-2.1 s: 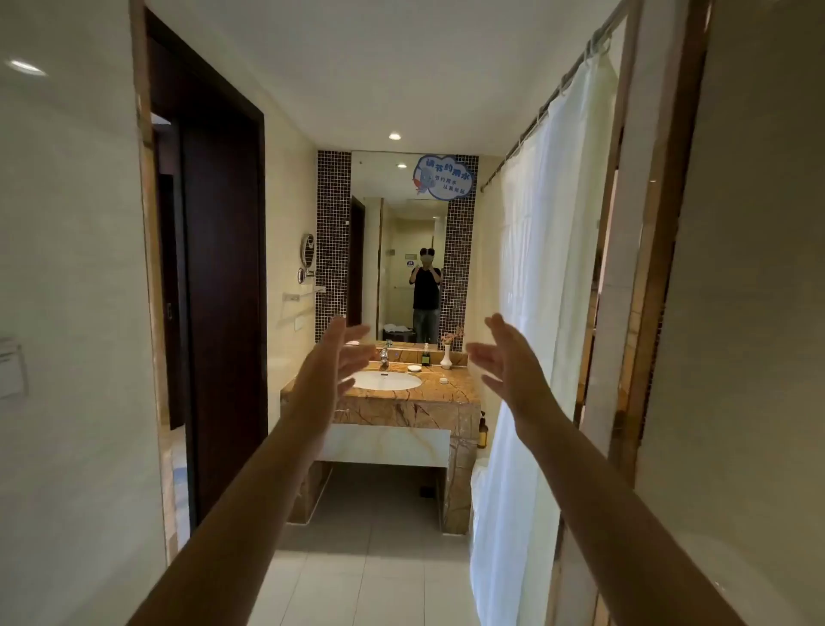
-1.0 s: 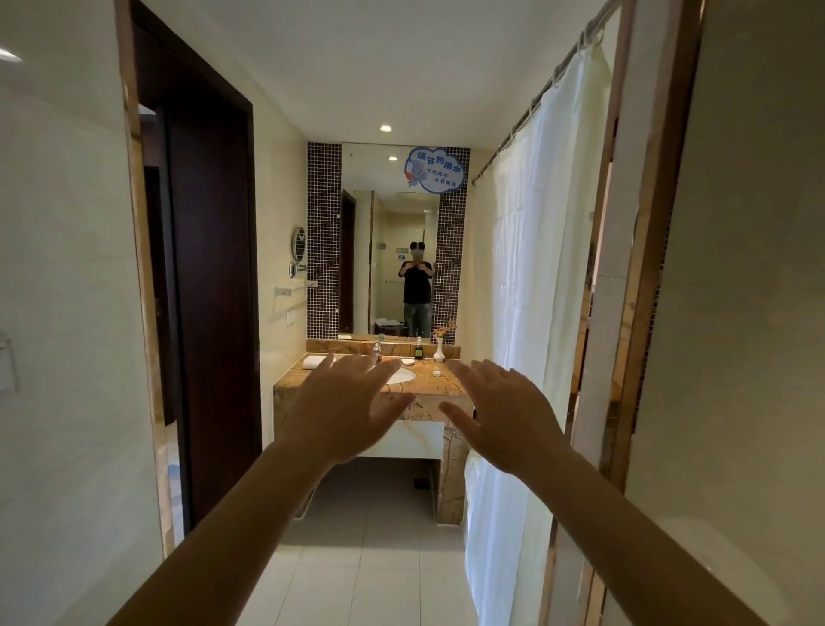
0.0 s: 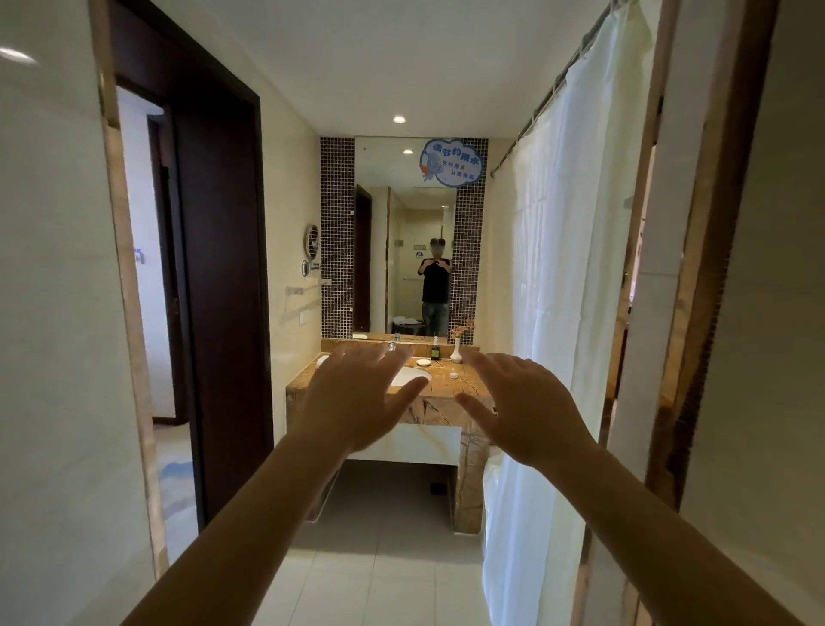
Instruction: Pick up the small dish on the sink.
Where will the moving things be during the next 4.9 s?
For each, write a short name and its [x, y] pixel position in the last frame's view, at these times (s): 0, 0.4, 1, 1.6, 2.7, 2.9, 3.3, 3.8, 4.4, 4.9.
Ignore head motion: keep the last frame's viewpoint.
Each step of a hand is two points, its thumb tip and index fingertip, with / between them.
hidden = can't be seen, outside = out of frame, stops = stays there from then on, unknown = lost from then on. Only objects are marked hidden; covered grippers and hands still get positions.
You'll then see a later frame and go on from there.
left hand: [425, 382]/[409, 351] [448, 357]/[426, 335] [435, 328]/[420, 316] [402, 306]/[394, 297] [407, 288]/[402, 282] [407, 286]/[402, 281] [401, 280]/[398, 276] [405, 278]/[402, 275] [405, 281]/[402, 276] [396, 282]/[394, 278]
right hand: [453, 397]/[462, 352] [468, 372]/[474, 342] [447, 342]/[452, 320] [420, 310]/[428, 297] [420, 291]/[426, 285] [418, 289]/[424, 282] [410, 284]/[417, 279] [412, 282]/[417, 277] [411, 282]/[415, 277] [402, 283]/[407, 280]

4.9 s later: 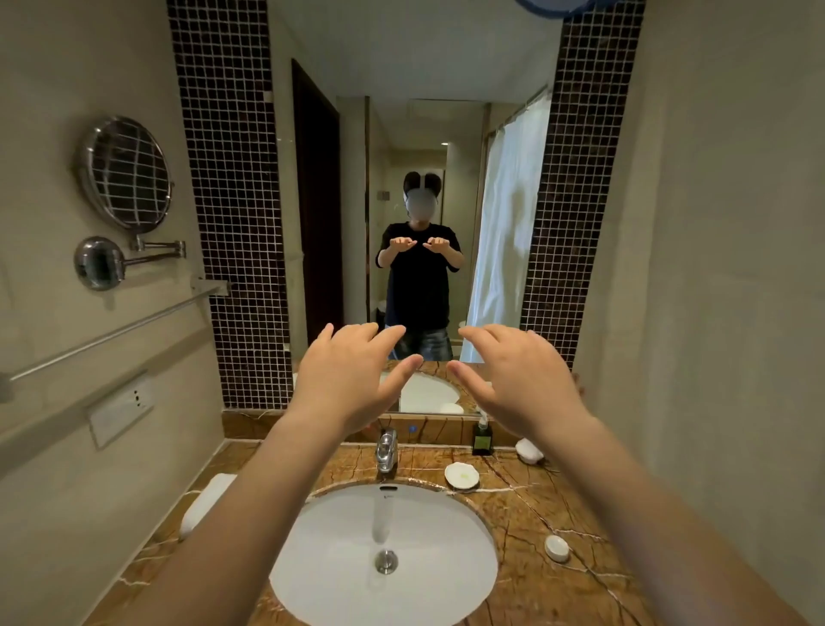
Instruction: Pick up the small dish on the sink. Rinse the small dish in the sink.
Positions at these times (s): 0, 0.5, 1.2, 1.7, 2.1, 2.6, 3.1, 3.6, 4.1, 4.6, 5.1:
small white scalloped dish: [462, 476] [462, 476] [462, 476] [462, 476] [462, 476] [462, 476] [462, 476] [462, 477] [442, 487] [391, 514] [371, 515]
left hand: [417, 355]/[403, 322] [423, 323]/[413, 303] [438, 309]/[428, 296] [433, 332]/[428, 322] [455, 394]/[449, 387] [453, 453]/[445, 448] [453, 472]/[445, 470] [448, 477]/[439, 470] [422, 488]/[411, 483] [356, 508]/[344, 511] [337, 509]/[329, 514]
right hand: [447, 360]/[459, 330] [444, 328]/[453, 308] [453, 314]/[460, 301] [456, 343]/[466, 335] [467, 392]/[477, 385] [469, 450]/[476, 445] [465, 477]/[471, 472] [476, 480]/[473, 481] [457, 487]/[454, 488] [404, 507]/[401, 509] [387, 516]/[386, 514]

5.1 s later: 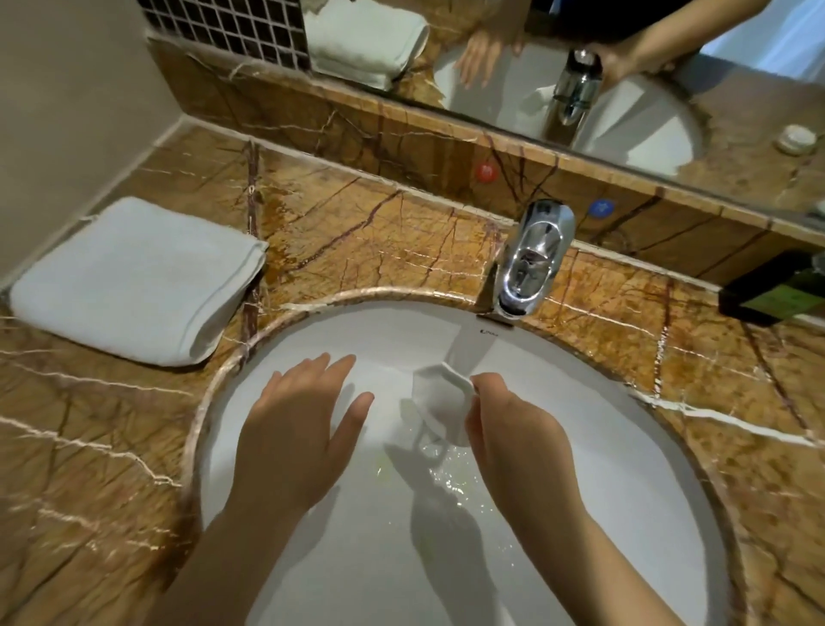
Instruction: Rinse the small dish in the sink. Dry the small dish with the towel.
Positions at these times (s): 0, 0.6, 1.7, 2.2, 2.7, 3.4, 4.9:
small white scalloped dish: [445, 403] [397, 344] [276, 280] [281, 269] [295, 222] [134, 243] [163, 232]
folded white towel: [139, 281] [139, 281] [164, 278] [157, 280] [149, 278] [128, 304] [169, 268]
left hand: [363, 387]/[351, 367] [290, 350]/[288, 321] [239, 292]/[264, 268] [239, 301]/[258, 287] [229, 308]/[235, 282] [124, 257]/[118, 246] [151, 242]/[154, 231]
right hand: [483, 418]/[481, 413] [438, 362]/[434, 354] [301, 300]/[297, 291] [313, 295]/[308, 284] [329, 255]/[326, 243] [253, 302]/[285, 323] [259, 261]/[204, 243]

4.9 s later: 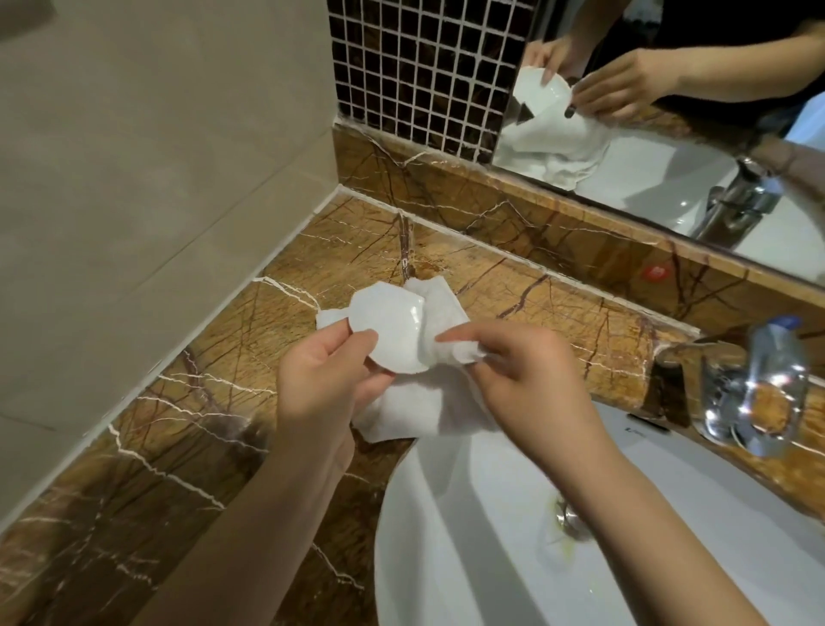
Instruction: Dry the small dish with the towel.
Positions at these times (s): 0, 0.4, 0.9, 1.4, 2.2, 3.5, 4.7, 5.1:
small white scalloped dish: [393, 328] [387, 315] [395, 313] [405, 322] [398, 345] [387, 328] [358, 303] [369, 309]
folded white towel: [419, 374] [442, 364] [395, 365] [395, 365] [395, 365] [372, 348] [399, 358] [343, 342]
left hand: [374, 333]/[386, 326] [357, 317]/[371, 310] [367, 315]/[385, 319] [372, 328]/[387, 336] [357, 327]/[382, 330] [373, 329]/[379, 313] [343, 322]/[368, 305] [339, 342]/[351, 317]
right hand: [479, 364]/[432, 343] [520, 329]/[510, 323] [440, 333]/[434, 316] [439, 300]/[431, 307] [477, 325]/[480, 362] [438, 343]/[424, 298] [441, 360]/[458, 338] [420, 334]/[433, 327]

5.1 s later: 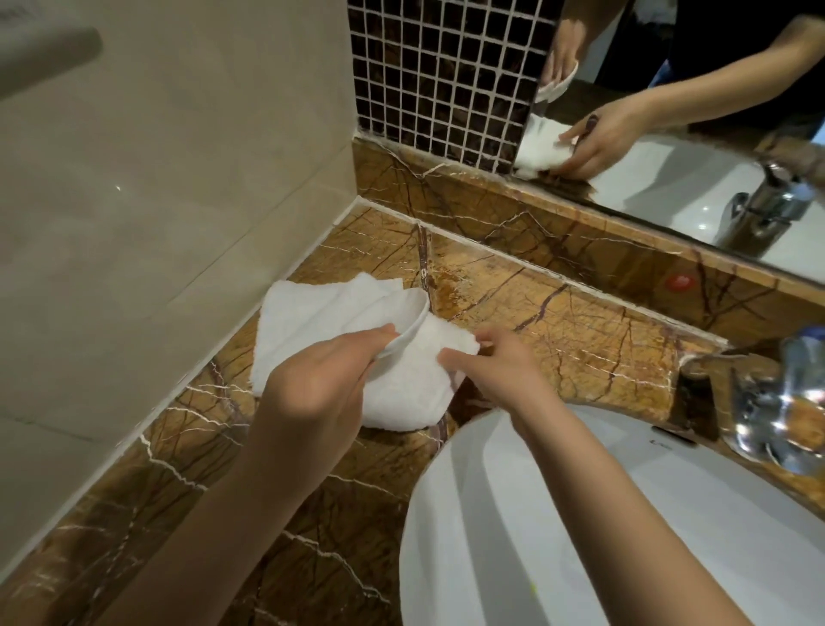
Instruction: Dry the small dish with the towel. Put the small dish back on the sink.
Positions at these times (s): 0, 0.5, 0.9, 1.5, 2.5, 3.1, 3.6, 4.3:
small white scalloped dish: [394, 323] [450, 311] [554, 322] outside outside outside outside outside
folded white towel: [361, 351] [334, 337] [334, 337] [334, 337] [334, 337] hidden hidden hidden
left hand: [365, 355]/[376, 331] [423, 368]/[456, 326] [500, 355]/[471, 238] outside outside outside outside outside
right hand: [441, 346]/[455, 338] [482, 336]/[471, 345] [590, 362]/[555, 356] outside outside outside outside outside

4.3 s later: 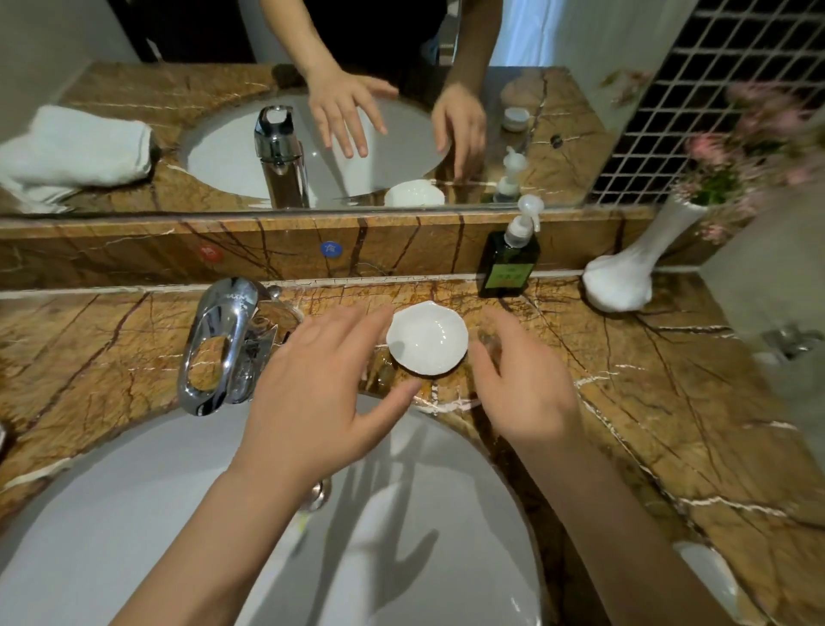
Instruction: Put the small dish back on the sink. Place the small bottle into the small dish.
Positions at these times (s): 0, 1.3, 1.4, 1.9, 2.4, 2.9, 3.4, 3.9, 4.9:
small round white wrapped soap: [709, 576] [709, 576] [709, 576] [709, 576] [708, 581] [610, 514] [588, 475] [445, 347] [432, 338]
small round white wrapped soap: hidden hidden hidden hidden hidden [687, 572] [688, 543] [555, 407] [492, 369]
left hand: [419, 374]/[393, 308] outside/[743, 455] outside/[781, 490] outside/[744, 547] outside/[713, 556] [616, 562]/[627, 492] [607, 516]/[600, 445] [462, 368]/[437, 334] [451, 356]/[424, 311]
right hand: [473, 339]/[485, 307] outside outside outside [788, 611]/outside [664, 568]/[683, 524] [671, 554]/[675, 521] [557, 420]/[558, 402] [481, 376]/[478, 338]

